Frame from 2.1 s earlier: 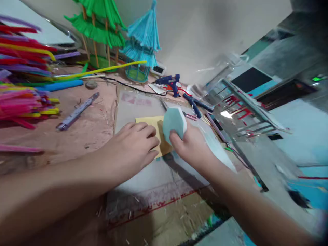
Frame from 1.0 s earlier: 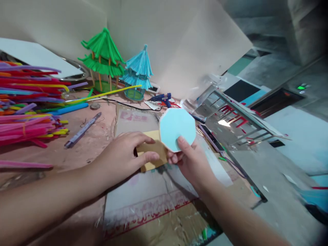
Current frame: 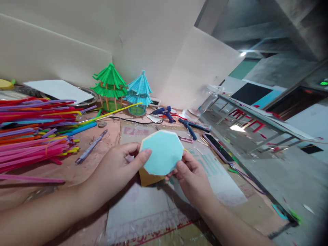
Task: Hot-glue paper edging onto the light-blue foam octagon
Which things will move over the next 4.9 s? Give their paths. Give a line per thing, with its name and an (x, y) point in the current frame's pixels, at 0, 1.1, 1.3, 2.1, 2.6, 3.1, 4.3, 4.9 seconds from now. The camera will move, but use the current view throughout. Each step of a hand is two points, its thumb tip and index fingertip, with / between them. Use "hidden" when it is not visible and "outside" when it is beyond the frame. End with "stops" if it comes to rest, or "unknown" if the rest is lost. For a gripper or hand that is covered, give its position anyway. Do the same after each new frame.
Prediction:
light-blue foam octagon: (161, 153) (165, 153) (169, 162) (190, 129) (168, 145) (160, 150) (162, 151) (163, 155)
yellow sandpaper sheet: (152, 171) (150, 164) (152, 165) (157, 162) (149, 169) stops
left hand: (154, 150)/(149, 165) (151, 174)/(148, 161) (151, 175)/(148, 161) (147, 173)/(147, 160) (152, 166)/(147, 154) (152, 160)/(150, 162) (150, 155)/(142, 166) (150, 159)/(142, 166)
right hand: (174, 162)/(169, 158) (164, 161)/(163, 163) (165, 164)/(163, 166) (187, 132)/(190, 140) (172, 146)/(172, 156) (165, 152)/(165, 164) (170, 154)/(165, 167) (173, 149)/(173, 154)

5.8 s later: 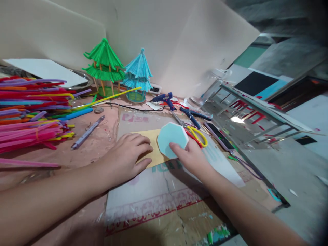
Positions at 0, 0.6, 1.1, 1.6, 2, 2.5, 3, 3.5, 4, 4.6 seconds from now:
light-blue foam octagon: (172, 140) (170, 141) (160, 130) (167, 136) (167, 125) (162, 134) (161, 138) (162, 136) (168, 142) (170, 134)
yellow sandpaper sheet: (152, 148) (149, 148) (149, 147) (149, 148) (154, 148) (144, 151) (144, 151) (144, 151) (144, 151) (152, 146)
left hand: (151, 158)/(153, 151) (151, 159)/(152, 155) (152, 158)/(152, 155) (152, 158)/(151, 155) (151, 158)/(152, 153) (152, 145)/(148, 147) (143, 133)/(142, 146) (145, 135)/(141, 144) (150, 139)/(143, 150) (149, 156)/(153, 146)
right hand: (170, 142)/(174, 146) (165, 143)/(166, 146) (162, 140)/(160, 135) (165, 142)/(162, 139) (163, 124)/(167, 129) (166, 135)/(165, 145) (168, 136)/(166, 143) (163, 141)/(163, 147) (169, 147)/(162, 137) (165, 137)/(164, 139)

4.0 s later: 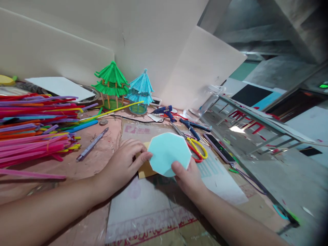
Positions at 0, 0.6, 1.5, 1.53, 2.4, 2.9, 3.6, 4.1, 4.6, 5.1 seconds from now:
light-blue foam octagon: (169, 154) (171, 146) (161, 140) (162, 141) (165, 147) (170, 155) (168, 146) (166, 146) (173, 147) (166, 152)
yellow sandpaper sheet: (147, 164) (153, 158) (150, 157) (150, 157) (151, 158) (151, 157) (149, 166) (149, 166) (151, 162) (150, 160)
left hand: (152, 152)/(144, 162) (151, 168)/(154, 158) (151, 168)/(153, 161) (151, 169)/(153, 161) (152, 168)/(153, 162) (153, 169)/(153, 162) (151, 156)/(151, 159) (151, 153)/(147, 161) (150, 161)/(147, 158) (152, 172)/(148, 167)
right hand: (170, 160)/(163, 149) (166, 149)/(165, 151) (160, 149)/(159, 146) (161, 151)/(159, 148) (161, 154)/(158, 150) (164, 160)/(163, 162) (167, 151)/(166, 156) (166, 155)/(163, 165) (169, 151)/(170, 151) (165, 160)/(166, 162)

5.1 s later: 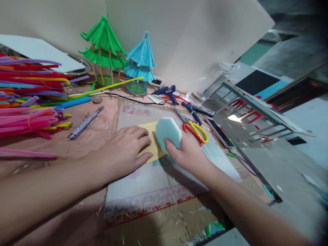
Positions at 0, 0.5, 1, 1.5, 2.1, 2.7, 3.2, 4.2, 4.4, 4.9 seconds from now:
light-blue foam octagon: (169, 134) (168, 137) (168, 133) (173, 126) (167, 126) (174, 123) (184, 118) (163, 117) (150, 125) (143, 117)
yellow sandpaper sheet: (151, 141) (152, 142) (152, 140) (153, 144) (153, 144) (153, 144) (158, 140) (160, 144) (160, 144) (149, 140)
left hand: (152, 153)/(148, 148) (152, 152)/(148, 148) (153, 153)/(150, 148) (152, 136)/(151, 138) (150, 128)/(146, 141) (142, 124)/(138, 145) (150, 152)/(153, 134) (150, 126)/(148, 123) (152, 128)/(144, 129) (146, 117)/(140, 119)
right hand: (167, 142)/(168, 144) (164, 139)/(162, 137) (164, 139)/(162, 137) (178, 125)/(179, 136) (178, 126)/(176, 139) (173, 131)/(173, 141) (183, 124)/(178, 124) (166, 131)/(164, 134) (163, 136)/(158, 134) (164, 210)/(143, 172)

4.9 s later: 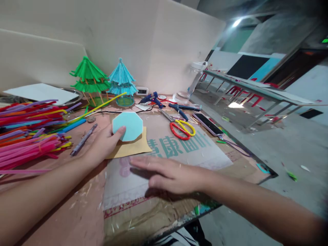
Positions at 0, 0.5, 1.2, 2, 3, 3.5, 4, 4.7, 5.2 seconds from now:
light-blue foam octagon: (128, 126) (123, 122) (142, 123) (142, 122) (142, 126) (139, 120) (142, 131) (143, 131) (139, 139)
yellow sandpaper sheet: (131, 143) (125, 136) (130, 142) (135, 138) (135, 140) (138, 139) (133, 146) stops
left hand: (128, 126)/(127, 128) (123, 124)/(123, 125) (132, 137)/(137, 140) (134, 147)/(135, 143) (134, 148)/(134, 142) (134, 148)/(134, 142) (132, 138)/(135, 141) (126, 131)/(123, 145) (125, 131)/(123, 145)
right hand: (144, 193)/(128, 168) (114, 197)/(102, 208) (140, 131)/(145, 139) (139, 129)/(147, 135) (141, 134)/(142, 132) (139, 127)/(142, 127) (143, 132)/(147, 143) (147, 134)/(149, 142) (150, 137)/(148, 143)

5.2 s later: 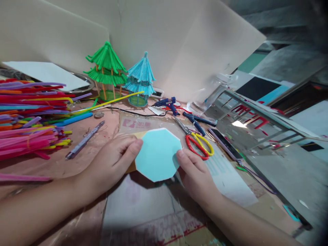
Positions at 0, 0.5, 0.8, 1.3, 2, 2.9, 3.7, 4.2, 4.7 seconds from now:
light-blue foam octagon: (158, 154) (271, 156) (166, 144) (163, 140) (166, 144) (169, 141) (168, 145) (164, 140) (157, 127)
yellow sandpaper sheet: (136, 154) (136, 154) (136, 154) (136, 154) (136, 154) (149, 146) stops
left hand: (144, 141)/(137, 159) (142, 156)/(145, 148) (147, 150)/(151, 146) (148, 143)/(144, 153) (149, 146)/(146, 154) (146, 158)/(144, 147) stops
right hand: (173, 154)/(167, 160) (210, 143)/(185, 163) (183, 139)/(179, 151) (174, 148)/(168, 149) (171, 153)/(167, 148) (168, 143)/(170, 141) (161, 151)/(160, 146) (158, 146)/(156, 138) (158, 139)/(155, 132)

